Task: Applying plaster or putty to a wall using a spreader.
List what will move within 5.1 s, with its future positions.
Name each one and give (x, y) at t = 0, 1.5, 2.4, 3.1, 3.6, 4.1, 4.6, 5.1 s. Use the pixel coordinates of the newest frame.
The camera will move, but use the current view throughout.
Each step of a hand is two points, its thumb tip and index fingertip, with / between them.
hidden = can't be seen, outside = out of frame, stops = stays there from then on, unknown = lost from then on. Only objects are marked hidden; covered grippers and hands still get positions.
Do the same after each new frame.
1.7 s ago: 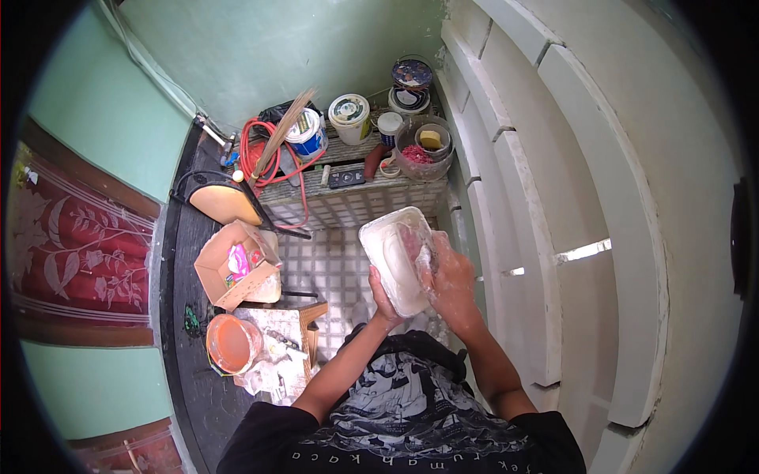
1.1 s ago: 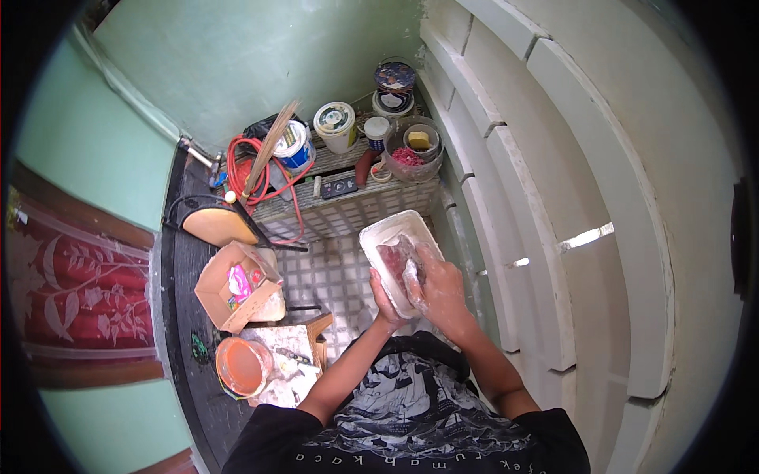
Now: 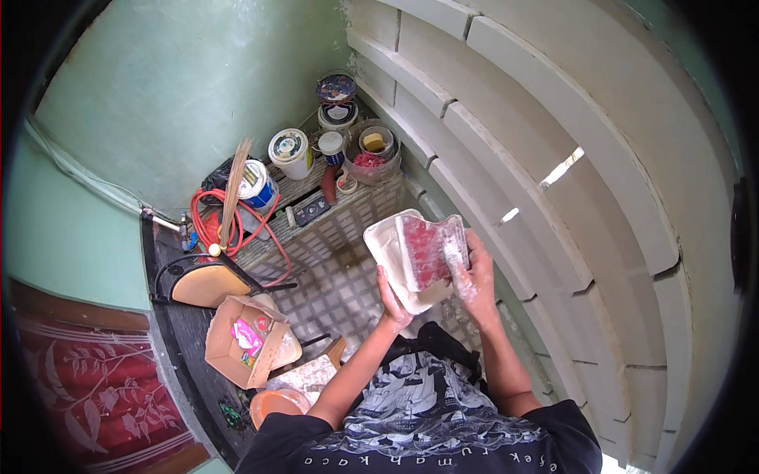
white plastic putty tray: (407, 262) (431, 243) (391, 216) (331, 173) (317, 152) (308, 141) (282, 147) (266, 160)
red putty spreader: (429, 249) (467, 208) (423, 170) (363, 139) (354, 97) (359, 34) (359, 15) (358, 22)
left hand: (375, 267)/(401, 247) (399, 251)/(418, 230) (362, 224)/(381, 209) (301, 178)/(324, 169) (287, 158)/(306, 150) (281, 146)/(295, 138) (256, 155)/(267, 145) (241, 171)/(252, 160)
right hand: (448, 255)/(451, 235) (489, 209)/(478, 198) (440, 177)/(437, 166) (374, 153)/(379, 140) (364, 102)/(364, 98) (368, 46)/(365, 33) (344, 31)/(345, 25) (345, 37)/(345, 29)

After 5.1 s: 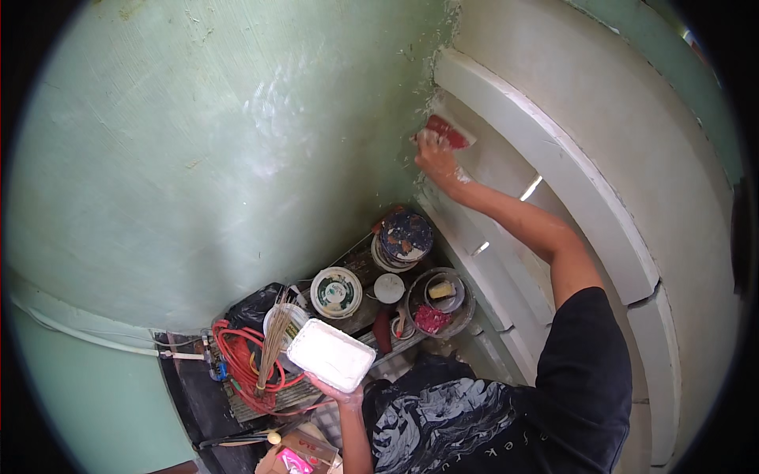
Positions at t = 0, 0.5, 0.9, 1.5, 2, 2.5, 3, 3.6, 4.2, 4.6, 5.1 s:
white plastic putty tray: (331, 355) (325, 355) (327, 354) (331, 367) (329, 370) (334, 373) (339, 366) (340, 379) (340, 351) (355, 345) (356, 348)
red putty spreader: (446, 132) (462, 124) (459, 127) (467, 188) (473, 168) (493, 188) (463, 179) (432, 143) (392, 236) (361, 352) (360, 351)
left hand: (303, 377)/(309, 347) (298, 376)/(304, 347) (299, 375)/(306, 345) (302, 387)/(306, 357) (299, 391)/(306, 361) (306, 394)/(311, 364) (309, 388)/(314, 358) (314, 404)/(317, 374) (312, 371)/(325, 343) (325, 359)/(345, 330) (323, 358)/(350, 334)
right hand: (426, 154)/(427, 140) (444, 148)/(444, 135) (446, 152)/(443, 139) (458, 198)/(457, 185) (459, 191)/(458, 177) (475, 207)/(474, 193) (448, 188)/(448, 179) (419, 155)/(419, 148) (408, 229)/(406, 221) (375, 351)/(372, 337) (372, 344)/(367, 339)

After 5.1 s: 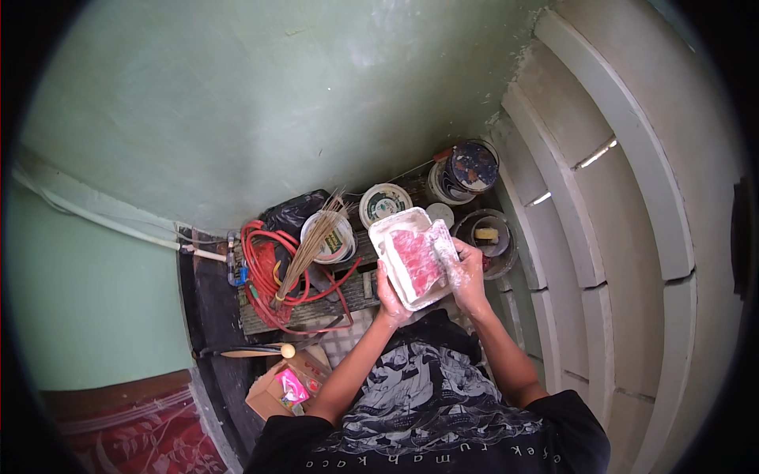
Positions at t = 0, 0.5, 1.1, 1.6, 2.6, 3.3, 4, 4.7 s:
white plastic putty tray: (410, 258) (417, 261) (426, 264) (433, 262) (446, 257) (439, 253) (425, 251) (395, 267)
red putty spreader: (421, 257) (435, 256) (457, 258) (467, 256) (477, 244) (486, 228) (510, 209) (542, 96)
left hand: (375, 261)/(405, 244) (379, 258)/(412, 245) (388, 260)/(421, 247) unknown
right hand: (437, 251)/(430, 246) (447, 270)/(453, 260) (465, 278)/(473, 269) (480, 276)/(487, 265) (491, 260)/(495, 240) (500, 244)/(504, 223) (520, 229)/(530, 214) (534, 114)/(538, 108)

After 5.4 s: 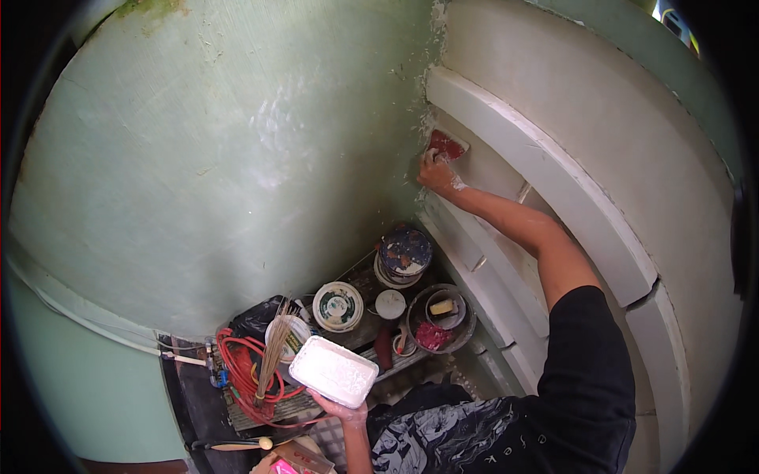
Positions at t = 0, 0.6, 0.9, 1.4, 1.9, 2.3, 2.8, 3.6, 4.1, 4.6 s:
white plastic putty tray: (338, 368) (336, 372) (336, 372) (336, 372) (340, 366) (366, 345) (359, 358) (385, 363) (376, 356) (366, 349)
red putty spreader: (445, 146) (445, 164) (448, 160) (463, 183) (453, 204) (396, 321) (353, 368) (377, 365) (389, 355) (375, 359)
right hand: (425, 172)/(428, 162) (431, 189)/(429, 178) (435, 183)/(434, 172) (447, 206)/(448, 197) (464, 205)/(470, 185) (411, 310)/(409, 282) (366, 374)/(362, 344) (407, 371)/(389, 365) (424, 365)/(406, 359) (421, 367)/(398, 365)

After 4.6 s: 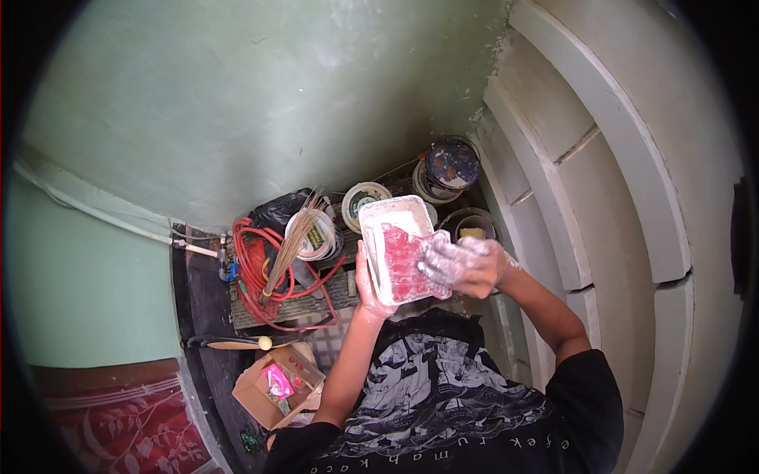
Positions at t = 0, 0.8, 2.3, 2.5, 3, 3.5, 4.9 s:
white plastic putty tray: (401, 250) (373, 256) (400, 244) (403, 246) (398, 253) (401, 252) (404, 251)
red putty spreader: (410, 261) (469, 91) (526, 98) (533, 93) (532, 74) (532, 112) (540, 123)
left hand: (356, 244)/(392, 228) (333, 257)/(358, 234) (355, 240)/(385, 221) (360, 242)/(390, 223) (355, 254)/(384, 233) (359, 253)/(390, 233) (360, 252)/(390, 232)
right hand: (455, 281)/(434, 271) (502, 113)/(492, 97) (547, 128)/(542, 104) (547, 105)/(548, 86) (532, 81)/(537, 80) (536, 111)/(535, 99) (549, 123)/(544, 109)

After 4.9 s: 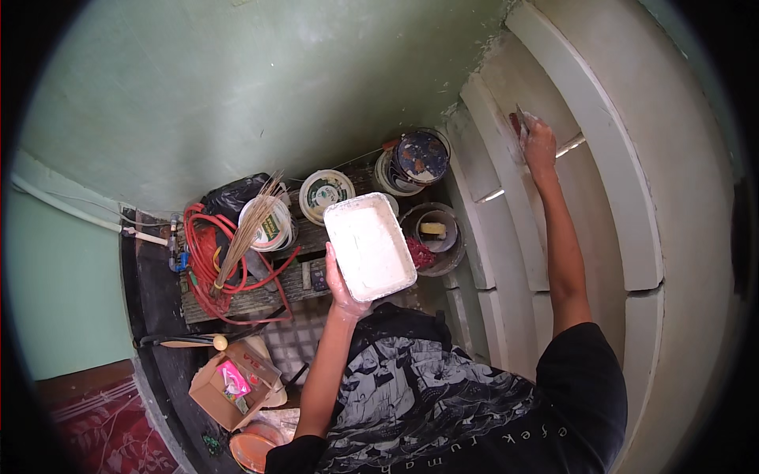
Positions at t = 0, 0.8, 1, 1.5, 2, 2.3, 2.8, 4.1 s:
red putty spreader: (518, 124) (523, 131) (542, 114) (524, 110) (518, 108) (509, 94) (500, 83) (547, 122)
right hand: (527, 126)/(524, 112) (531, 129)/(528, 118) (540, 131)/(540, 115) (534, 118)/(536, 110) (523, 101)/(524, 96) (516, 94)/(518, 90) (502, 80)/(503, 74) (548, 138)/(553, 124)

